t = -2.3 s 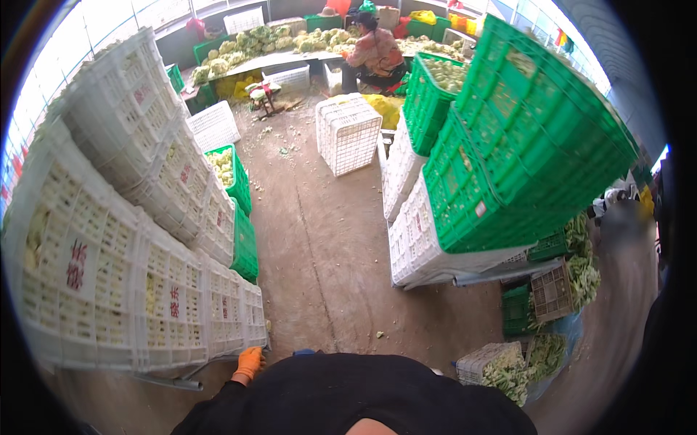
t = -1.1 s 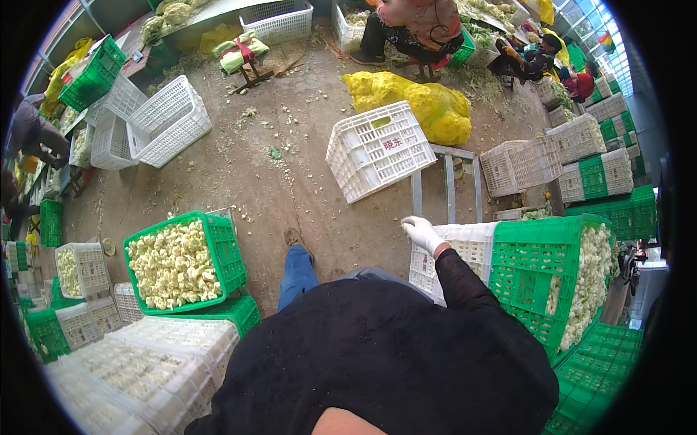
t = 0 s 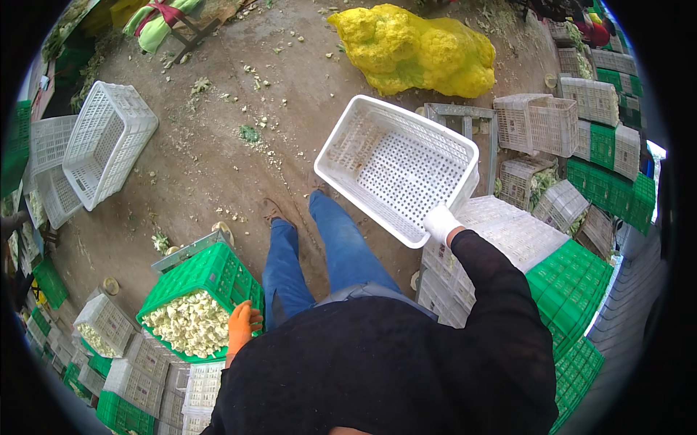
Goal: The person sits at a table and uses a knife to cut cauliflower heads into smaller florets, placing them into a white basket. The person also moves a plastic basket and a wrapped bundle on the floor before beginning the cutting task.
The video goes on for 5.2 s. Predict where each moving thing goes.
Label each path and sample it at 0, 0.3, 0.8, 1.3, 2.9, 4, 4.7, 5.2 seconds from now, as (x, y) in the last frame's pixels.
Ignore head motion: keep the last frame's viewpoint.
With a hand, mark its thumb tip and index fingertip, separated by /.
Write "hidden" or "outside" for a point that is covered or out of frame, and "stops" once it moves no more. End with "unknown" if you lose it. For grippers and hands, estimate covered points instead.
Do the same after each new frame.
white plastic crate: (397, 169) (395, 170) (383, 161) (357, 140) (344, 146) (363, 154) (392, 188) (382, 165)
left hand: (246, 307)/(250, 303) (233, 307)/(236, 302) (232, 300)/(236, 296) (230, 306)/(227, 300) (204, 247)/(206, 242) (226, 264)/(226, 256) (221, 237)/(223, 231) (223, 250)/(225, 244)
right hand: (427, 221)/(425, 220) (430, 219)/(430, 218) (399, 203)/(397, 202) (379, 190)/(375, 175) (364, 170)/(367, 170) (383, 180)/(385, 179) (377, 185)/(379, 183) (452, 145)/(452, 144)

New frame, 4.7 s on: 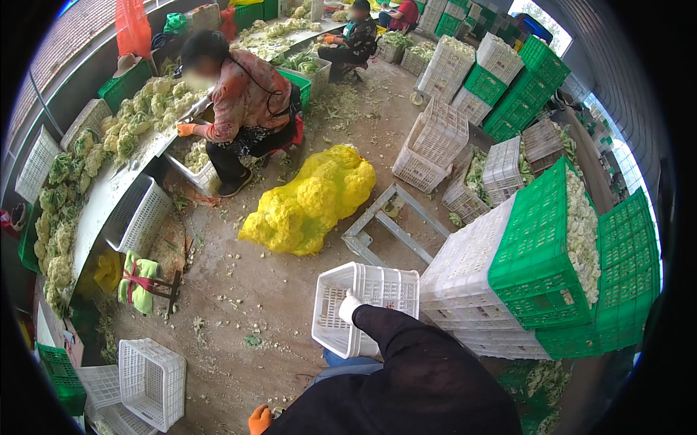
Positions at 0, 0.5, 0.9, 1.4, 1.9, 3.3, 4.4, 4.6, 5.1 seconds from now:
white plastic crate: (365, 308) (346, 300) stops
left hand: (266, 409)/(267, 406) (272, 416)/(274, 413) (291, 420)/(292, 417) (294, 422)/(296, 418) (290, 422)/(289, 420) outside outside outside outside
right hand: (347, 318)/(349, 314) (368, 250)/(369, 248) (377, 209)/(382, 206) (330, 210)/(330, 204) (424, 191)/(424, 174) (176, 342)/(176, 339) outside outside outside

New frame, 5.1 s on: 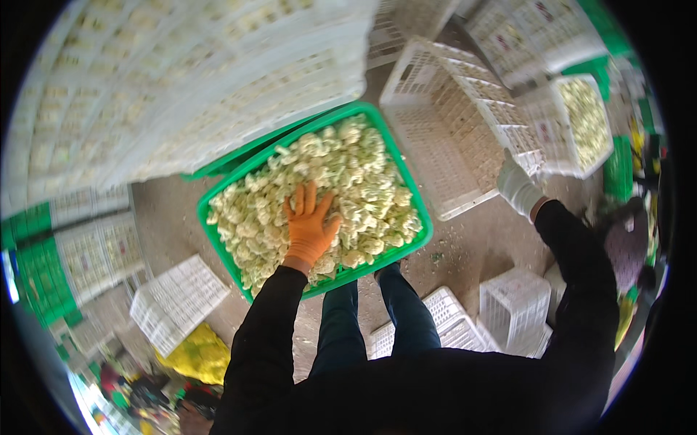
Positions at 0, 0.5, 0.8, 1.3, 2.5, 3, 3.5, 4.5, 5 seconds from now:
stained white crate with red lettering: (463, 128) (514, 363) (490, 419) outside outside outside outside outside outside
clean white plastic crate: (436, 324) (436, 324) (436, 324) (436, 324) (436, 324) (436, 324) (436, 324) (441, 348) (426, 319)
left hand: (337, 218)/(330, 194) (329, 249)/(332, 233) (340, 276)/(348, 263) (374, 330)/(380, 318) (409, 375)/(410, 362) (421, 365)/(421, 355) (435, 382)/(434, 373) (426, 337)/(427, 336) (413, 305)/(414, 300)
right hand: (503, 181)/(504, 178) (496, 412)/(506, 411) outside outside outside outside outside outside outside

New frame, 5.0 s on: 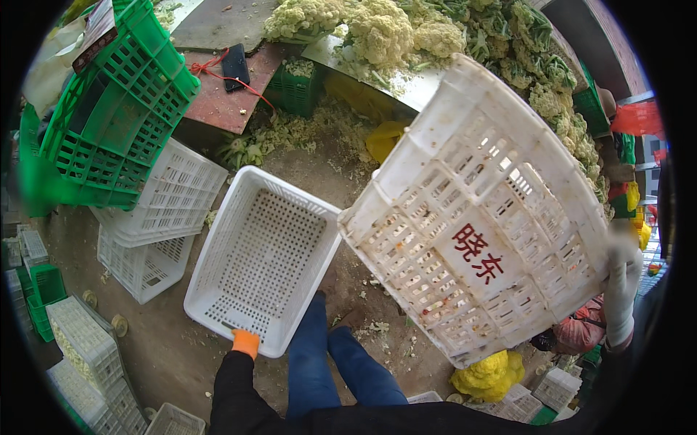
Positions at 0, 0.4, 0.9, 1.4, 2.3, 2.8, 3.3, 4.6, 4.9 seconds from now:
stained white crate with red lettering: (474, 217) (356, 188) (336, 222) (319, 164) (313, 168) (315, 163) stops
clean white plastic crate: (265, 261) (244, 303) stops
stool with green cushion tied in red ribbon: (454, 270) (454, 270) (454, 270) (454, 270) (454, 270) (454, 270) (427, 299) (377, 331) (377, 331)
orange woven sack: (411, 206) (411, 206) (411, 206) (411, 206) (411, 206) (411, 206) (411, 206) (425, 245) (450, 241)
left hand: (252, 342)/(251, 337) (279, 339)/(275, 332) (289, 297)/(316, 283) (285, 244)/(292, 249) (316, 260)/(308, 257) (392, 263)/(381, 244) (389, 304)/(382, 285) (378, 230)/(373, 230) (452, 177)/(436, 174)
right hand: (614, 247)/(606, 255) (403, 289)/(425, 276) (363, 282)/(386, 276) (319, 256)/(317, 239) (456, 399)/(450, 397) (456, 342)/(459, 336) (429, 294)/(421, 291) (455, 269)/(456, 272) (504, 231)/(492, 234)

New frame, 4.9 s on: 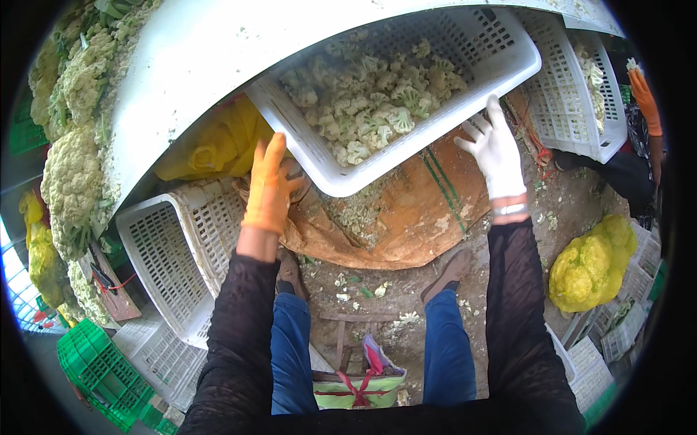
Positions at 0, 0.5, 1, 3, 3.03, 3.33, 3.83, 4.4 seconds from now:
orange woven sack: (381, 217) (381, 217) (381, 217) (335, 189) (334, 189) (339, 169) (345, 157) (344, 153)
white crate with cauliflower florets: (387, 96) (443, 156) (540, 265) (417, 202) stops
left hand: (277, 142)/(279, 139) (371, 235)/(358, 216) (489, 331)/(487, 323) (273, 214)/(261, 204) (273, 215)/(261, 206) (268, 183)/(257, 175) (268, 174)/(255, 166) (313, 224)/(301, 202)
right hand: (489, 100)/(477, 109) (526, 204)/(524, 194) (572, 305)/(571, 297) (342, 96)/(342, 88) (342, 96)/(342, 89) (386, 48)/(391, 46) (401, 108)/(391, 80) (376, 51)/(380, 41)

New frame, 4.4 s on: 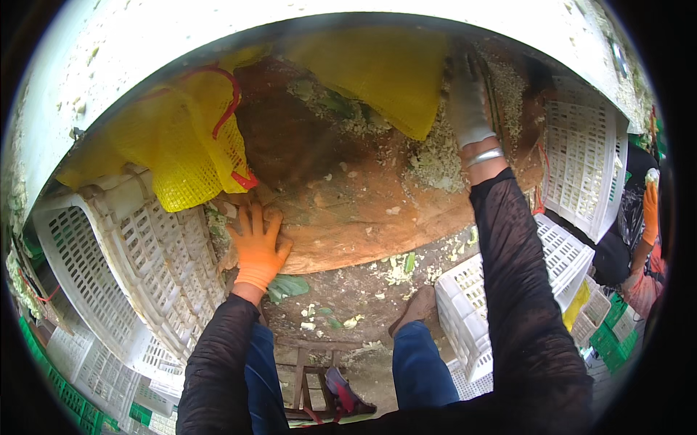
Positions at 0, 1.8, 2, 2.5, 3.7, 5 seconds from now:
orange woven sack: (376, 179) (487, 207) (487, 207) hidden hidden hidden
white crate with cauliflower florets: (506, 294) (526, 314) (541, 325) (602, 326) (443, 193) (566, 156)
left hand: (288, 240)/(279, 210) (503, 304)/(505, 292) (507, 309)/(509, 298) (468, 170)/(475, 141) (187, 124)/(159, 95) (219, 158)/(180, 167)
right hand: (451, 59)/(452, 47) (511, 354)/(508, 346) (515, 369)/(515, 359) (458, 303)/(456, 306) (443, 361)/(443, 355) (435, 252)/(443, 243)

